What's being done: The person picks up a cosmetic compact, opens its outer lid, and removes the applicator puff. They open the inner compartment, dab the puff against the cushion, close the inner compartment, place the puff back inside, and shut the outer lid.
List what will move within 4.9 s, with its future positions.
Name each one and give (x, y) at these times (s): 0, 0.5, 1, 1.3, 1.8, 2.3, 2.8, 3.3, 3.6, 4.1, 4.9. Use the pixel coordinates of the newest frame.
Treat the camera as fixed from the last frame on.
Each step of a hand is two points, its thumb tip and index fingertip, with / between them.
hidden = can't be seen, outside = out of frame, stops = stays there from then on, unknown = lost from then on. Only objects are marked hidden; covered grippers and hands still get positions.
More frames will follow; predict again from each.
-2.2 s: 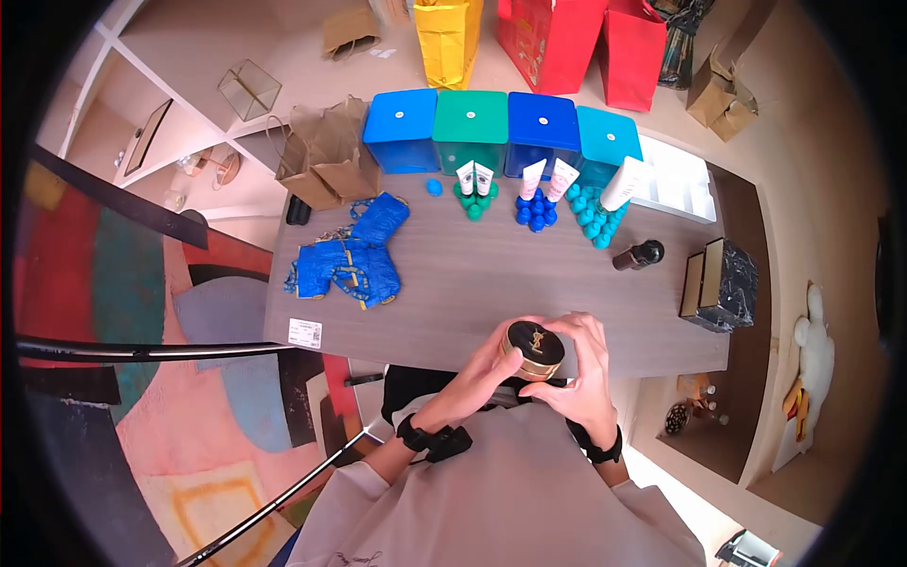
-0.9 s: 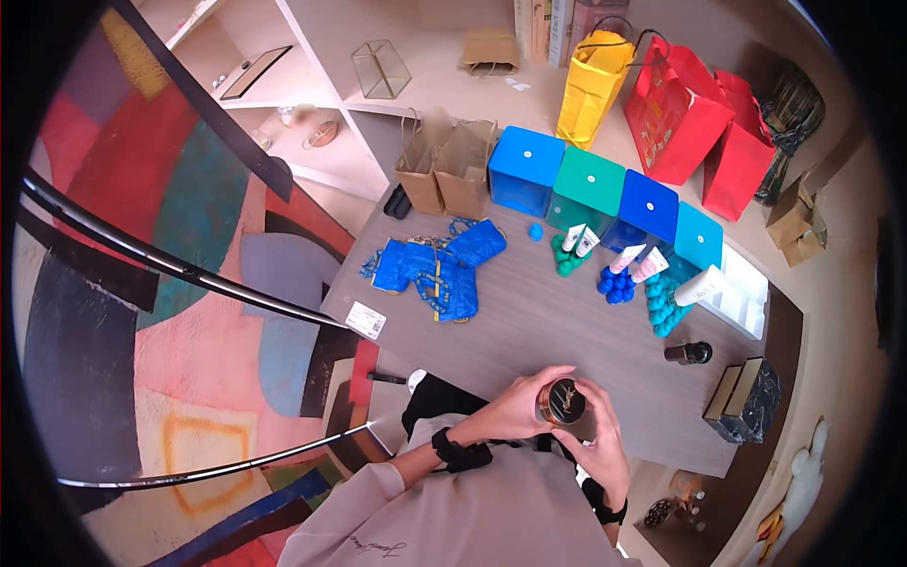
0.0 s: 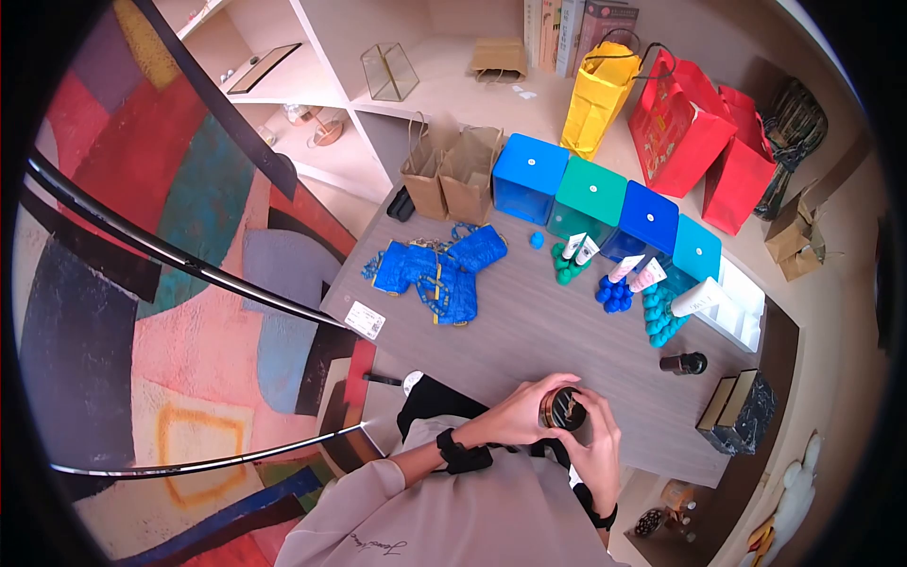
black and gold cushion compact: (563, 410) (560, 412) (561, 416) (560, 421) (564, 428) (563, 397) (562, 395) (563, 395) (563, 395) (564, 388) (566, 384)
round black and beige applicator puff: hidden hidden hidden (558, 428) (562, 434) (562, 403) (559, 401) (562, 401) (561, 400) (602, 407) (602, 401)
left hand: (565, 435)/(578, 378) (566, 438)/(577, 384) (557, 441)/(579, 390) (551, 450)/(581, 394) (546, 461)/(584, 392) (559, 437)/(572, 355) (558, 433)/(569, 352) (564, 430)/(576, 353) (561, 426)/(576, 355) (564, 420)/(564, 341) (565, 409)/(564, 343)
right hand: (554, 429)/(577, 394) (553, 431)/(577, 397) (561, 425)/(581, 395) (575, 416)/(586, 398) (593, 408)/(595, 397) (597, 400)/(610, 384) (586, 403)/(591, 384) (571, 412)/(579, 398) (569, 408)/(577, 403) (603, 410)/(603, 405) (605, 409)/(599, 387)

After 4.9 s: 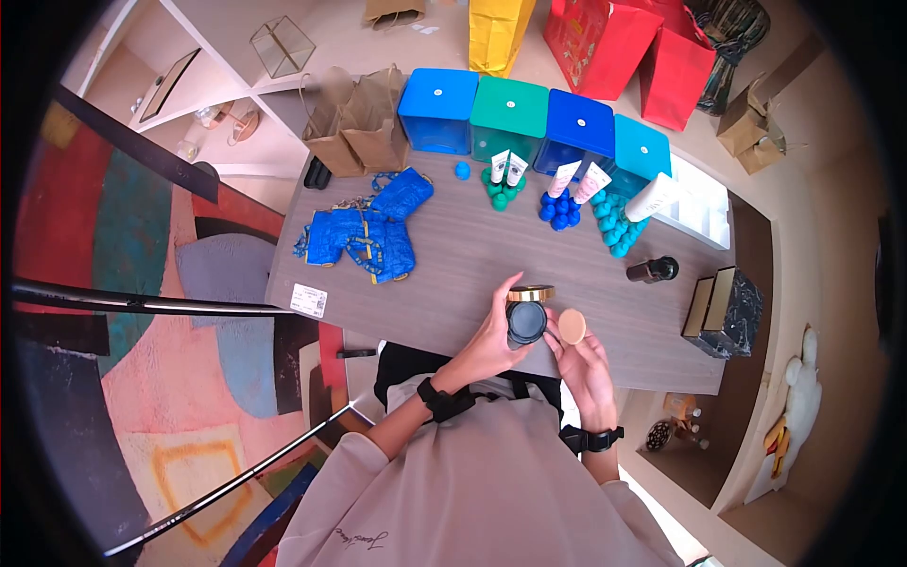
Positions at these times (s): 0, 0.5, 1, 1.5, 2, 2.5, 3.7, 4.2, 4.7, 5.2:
round black and beige applicator puff: (571, 326) (595, 325) (547, 351) (547, 327) (535, 327) stops
left hand: (534, 342)/(514, 273) (535, 345)/(521, 271) (541, 353)/(534, 280) stops
right hand: (576, 335)/(564, 312) (596, 337)/(583, 310) (550, 350)/(555, 348) (553, 337)/(559, 330) (545, 331)/(550, 326) (544, 332)/(550, 326) (547, 331)/(553, 326) (540, 331)/(545, 325) stops

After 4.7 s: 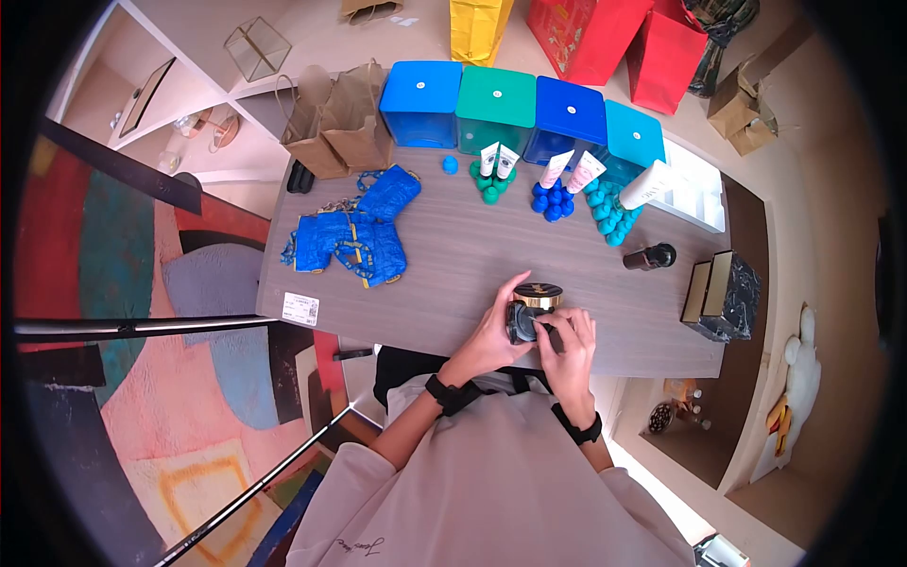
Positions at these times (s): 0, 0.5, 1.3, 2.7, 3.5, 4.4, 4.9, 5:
right hand: (539, 327)/(543, 320) (540, 324)/(544, 319) (543, 327)/(546, 321) (544, 328)/(547, 322) (544, 329)/(548, 324) (557, 304)/(564, 299) (560, 288)/(566, 281) (559, 287)/(564, 280)

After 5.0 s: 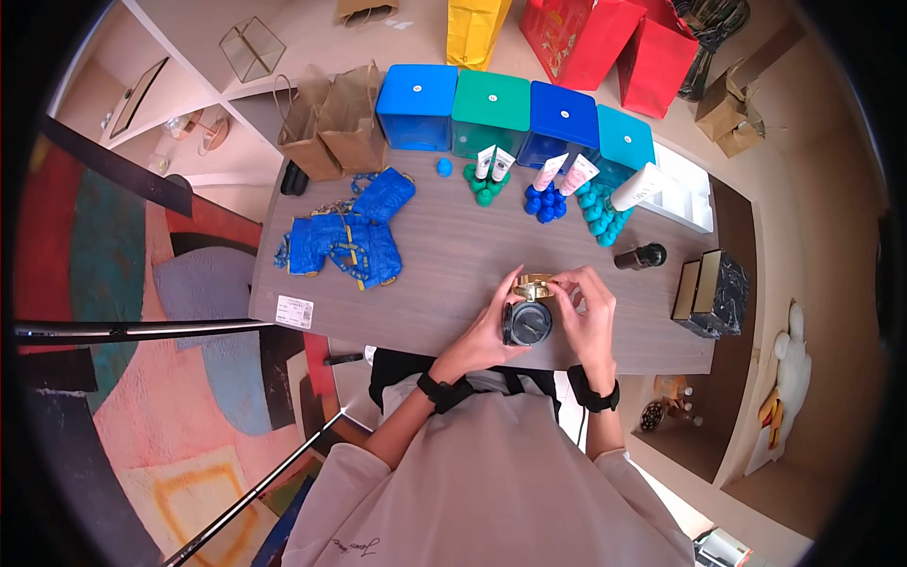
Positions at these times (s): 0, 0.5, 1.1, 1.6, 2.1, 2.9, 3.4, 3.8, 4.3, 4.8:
round black and beige applicator puff: (530, 323) (531, 323) (530, 320) (531, 320) (551, 315) (553, 316) (558, 315) (555, 315) (565, 316) (575, 315)
right hand: (554, 287)/(560, 280) (556, 286)/(559, 279) (532, 330)/(538, 321) (541, 325)/(543, 319) (554, 322)/(556, 318) (558, 324)/(561, 320) (563, 323)/(567, 317) (560, 324)/(563, 321) (568, 327)/(572, 323) (579, 323)/(582, 318)

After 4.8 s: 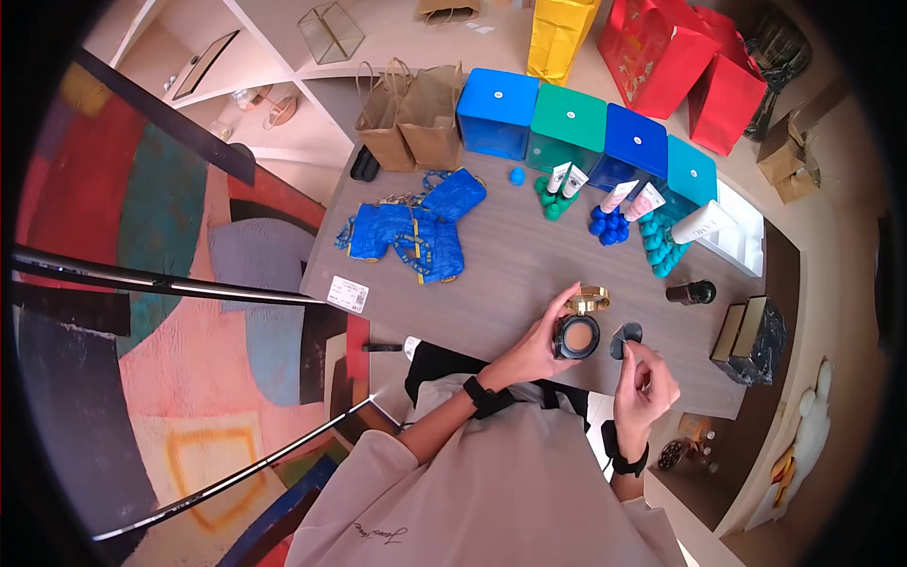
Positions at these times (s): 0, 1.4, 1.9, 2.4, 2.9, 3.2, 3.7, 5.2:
round black and beige applicator puff: (625, 340) (648, 339) (631, 337) (579, 335) (588, 337) (578, 336) stops
right hand: (627, 348)/(631, 344) (644, 349)/(650, 346) (628, 346)/(635, 342) (595, 340)/(595, 336) (595, 343)/(596, 338) (585, 343)/(587, 338) stops

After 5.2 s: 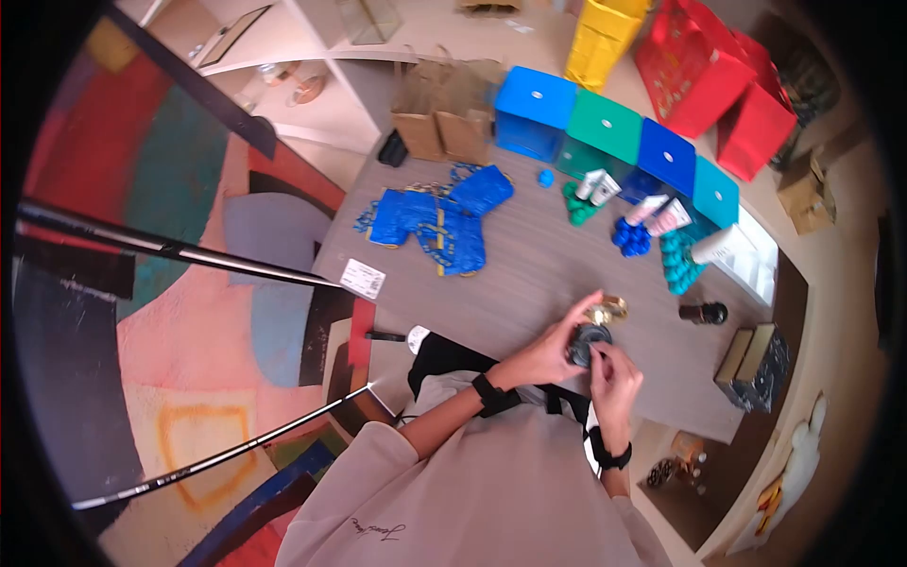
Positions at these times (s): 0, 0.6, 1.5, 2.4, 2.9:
black and gold cushion compact: (592, 335) (590, 337) (593, 337) (625, 353) (642, 373)
round black and beige applicator puff: (592, 344) (604, 349) (595, 349) (665, 384) (633, 386)
left hand: (595, 371)/(596, 289) (595, 372)/(593, 289) (595, 369)/(595, 285) (634, 382)/(634, 298) (645, 347)/(651, 313)
right hand: (596, 351)/(597, 347) (604, 359)/(605, 353) (602, 356)/(601, 349) (667, 385)/(669, 387) (636, 395)/(643, 389)

